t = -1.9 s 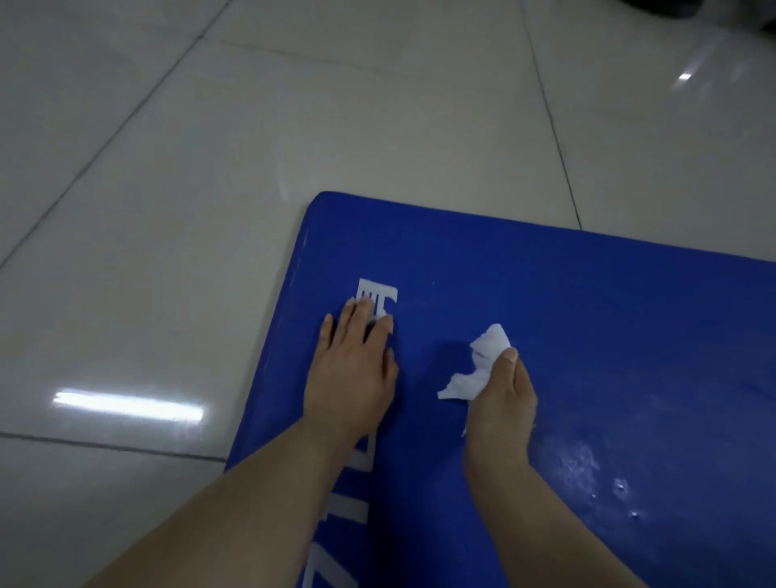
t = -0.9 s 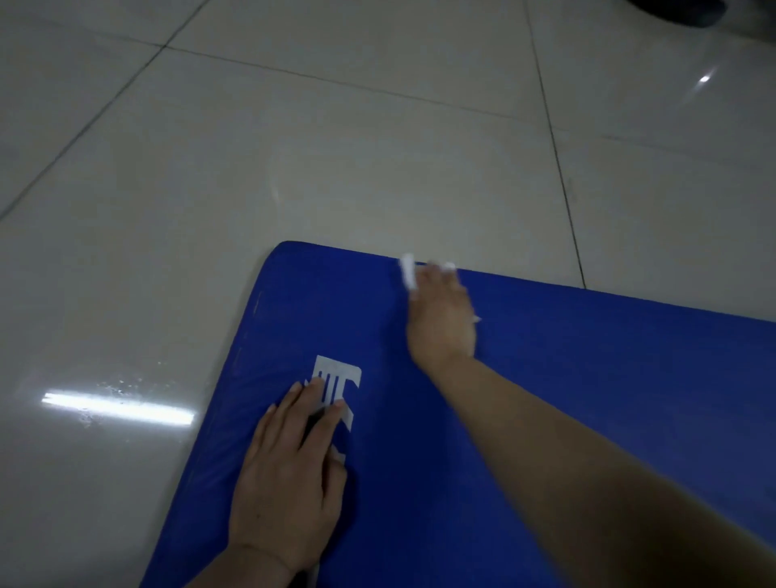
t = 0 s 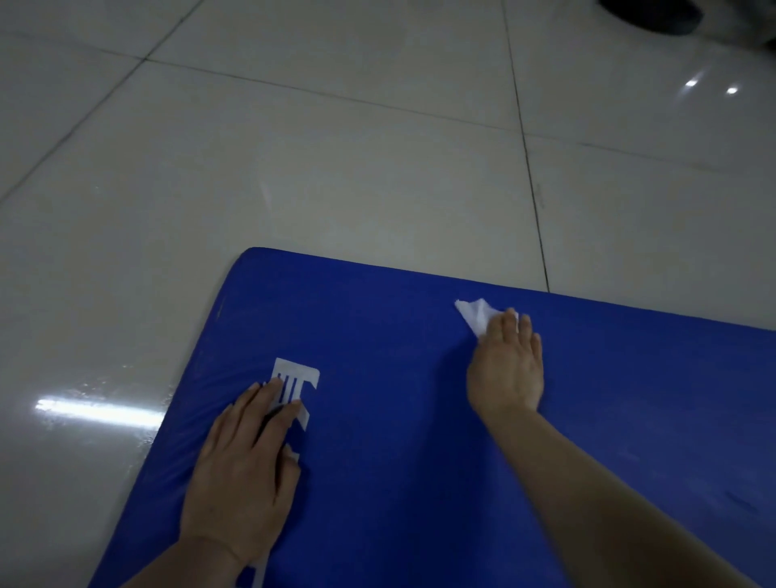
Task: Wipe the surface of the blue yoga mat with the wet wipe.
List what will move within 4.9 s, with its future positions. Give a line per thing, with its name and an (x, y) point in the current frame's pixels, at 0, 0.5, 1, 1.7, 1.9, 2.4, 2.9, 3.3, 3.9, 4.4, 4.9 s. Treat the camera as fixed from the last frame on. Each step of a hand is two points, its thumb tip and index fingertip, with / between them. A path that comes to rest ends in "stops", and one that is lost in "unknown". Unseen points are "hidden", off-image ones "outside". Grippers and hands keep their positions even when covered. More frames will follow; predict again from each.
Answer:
white wet wipe: (486, 320) (481, 323) (481, 320) (480, 291) (500, 293) (416, 316) (339, 339) (521, 373) (367, 378) (461, 373) (519, 403)
left hand: (288, 447)/(293, 410) (280, 437)/(293, 391) (317, 397)/(315, 368) (317, 395)/(315, 369) (316, 392)/(313, 365) (315, 388)/(313, 359) (315, 386)/(312, 353) (313, 380)/(314, 346) (312, 383)/(311, 345) stops
right hand: (485, 348)/(505, 303) (467, 336)/(485, 308) (467, 337)/(485, 305) (506, 317)/(492, 280) (499, 323)/(504, 286) (436, 352)/(412, 299) (339, 367)/(339, 315) (535, 420)/(519, 366) (386, 419)/(369, 360) (461, 409)/(469, 359) (530, 454)/(519, 393)

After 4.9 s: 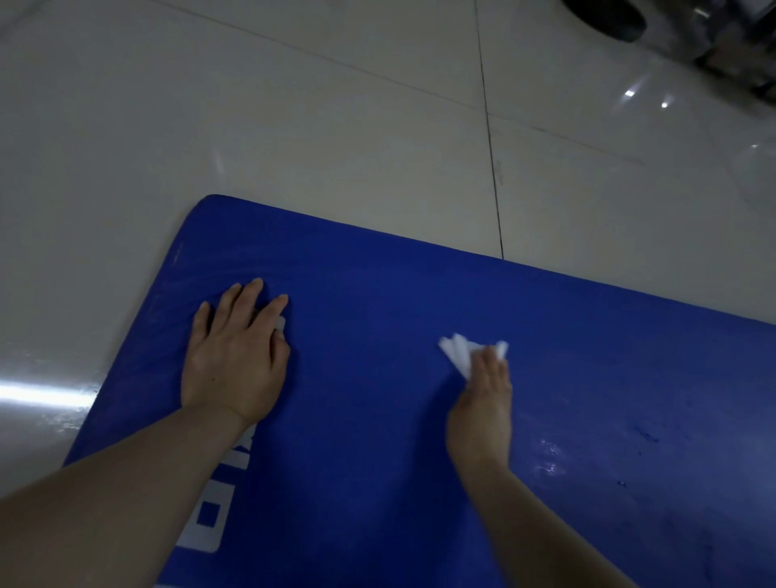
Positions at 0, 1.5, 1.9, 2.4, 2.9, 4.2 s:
white wet wipe: (473, 355) (493, 406) (329, 414) (376, 427) (489, 450) (273, 532)
left hand: (276, 327)/(277, 291) (251, 396)/(260, 356) (252, 396)/(262, 355) (250, 395)/(261, 353) (252, 403)/(266, 365) (243, 508)/(259, 458)
right hand: (480, 400)/(474, 347) (482, 446)/(496, 400) (346, 465)/(343, 393) (371, 473)/(389, 406) (494, 499)/(493, 441) outside/(263, 520)

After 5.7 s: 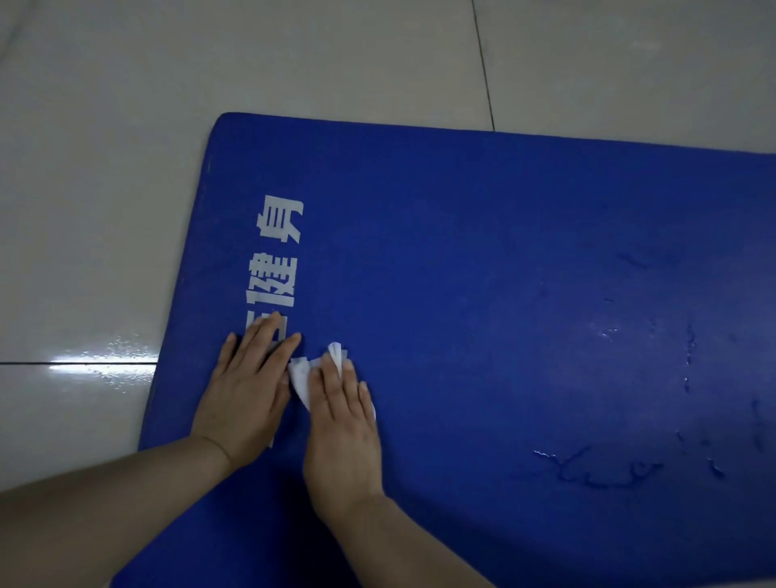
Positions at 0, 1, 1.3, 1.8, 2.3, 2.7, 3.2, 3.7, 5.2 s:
white wet wipe: (320, 372) (456, 355) (450, 350) (448, 350) (446, 359) (448, 373) (335, 418) (358, 442) (297, 515)
left hand: (282, 371)/(290, 336) (281, 372)/(289, 341) (283, 370)/(289, 344) (294, 402)/(304, 348) (260, 410)/(273, 376) (263, 406)/(272, 372) (263, 416)/(276, 377) (262, 447)/(275, 405) (258, 445)/(275, 404)
right hand: (323, 423)/(322, 356) (450, 388)/(463, 341) (412, 377)/(446, 336) (398, 379)/(436, 334) (405, 374)/(436, 339) (435, 396)/(459, 357) (330, 454)/(337, 396) (330, 482)/(360, 420) (263, 586)/(278, 512)

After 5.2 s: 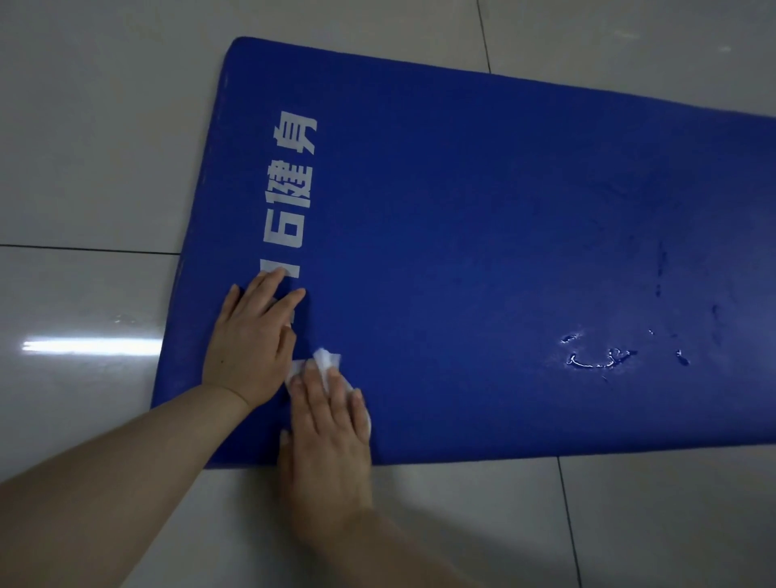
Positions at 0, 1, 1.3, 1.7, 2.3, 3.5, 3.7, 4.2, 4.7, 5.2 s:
white wet wipe: (319, 377) (437, 333) (431, 326) (473, 329) (496, 309) (475, 241) (476, 230) (449, 78) (458, 67) (551, 86)
left hand: (280, 323)/(294, 290) (279, 324)/(294, 292) (278, 322)/(292, 294) (280, 324)/(294, 295) (406, 301)/(402, 261) (427, 153)/(413, 133) (423, 166)/(411, 145) (423, 158)/(409, 148) stops
right hand: (291, 427)/(300, 378) (458, 373)/(440, 318) (441, 367)/(431, 307) (489, 374)/(475, 317) (512, 350)/(497, 297) (453, 282)/(468, 226) (468, 249)/(458, 224) (445, 99)/(442, 69) (462, 88)/(455, 60) (550, 110)/(553, 86)

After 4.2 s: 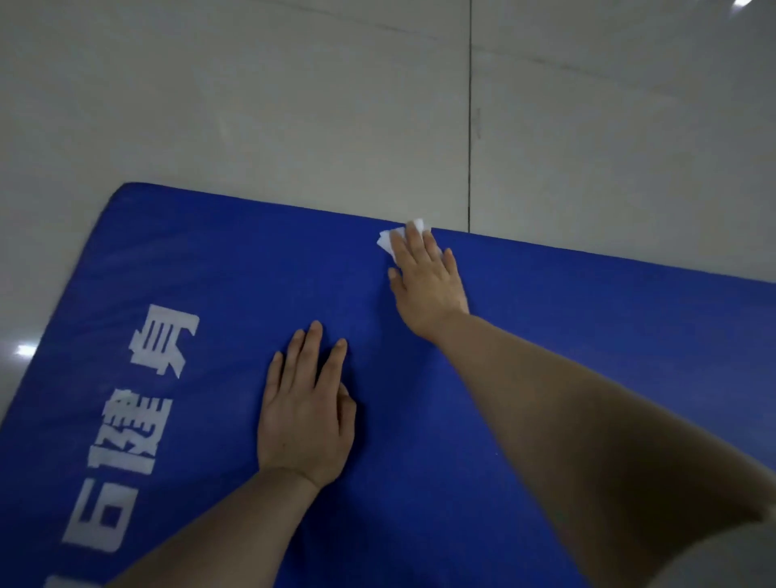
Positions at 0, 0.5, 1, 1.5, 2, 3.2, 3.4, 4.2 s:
white wet wipe: (405, 240) (420, 223) (546, 250) (433, 250) (445, 252) (390, 242) (419, 247) (466, 253)
left hand: (338, 383)/(333, 345) (337, 385)/(334, 347) (337, 384)/(331, 347) (337, 383)/(333, 344) (318, 376)/(302, 338) (311, 375)/(304, 341) stops
right hand: (397, 268)/(398, 226) (423, 250)/(417, 212) (541, 283)/(550, 248) (436, 290)/(432, 239) (442, 291)/(446, 240) (366, 283)/(372, 244) (419, 275)/(419, 231) (485, 292)/(477, 243)

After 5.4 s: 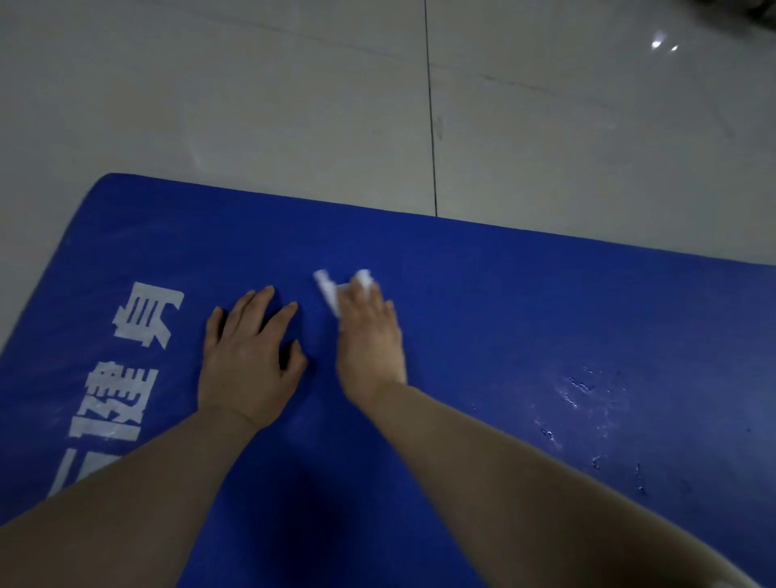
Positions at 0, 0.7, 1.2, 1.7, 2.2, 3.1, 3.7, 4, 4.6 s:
white wet wipe: (343, 290) (422, 306) (428, 327) (485, 345) (298, 376) (300, 395) (504, 393) (415, 361) (527, 386)
left hand: (291, 343)/(285, 310) (263, 391)/(269, 355) (260, 391)/(269, 356) (260, 389)/(269, 354) (257, 388)/(264, 356) (260, 383)/(269, 350) (257, 409)/(267, 375) (251, 438)/(260, 398) (249, 436)/(261, 398)
right hand: (355, 331)/(339, 263) (428, 341)/(432, 302) (433, 366)/(435, 317) (492, 384)/(488, 348) (303, 425)/(295, 361) (321, 441)/(312, 375) (507, 433)/(511, 387) (411, 402)/(427, 343) (521, 414)/(525, 379)

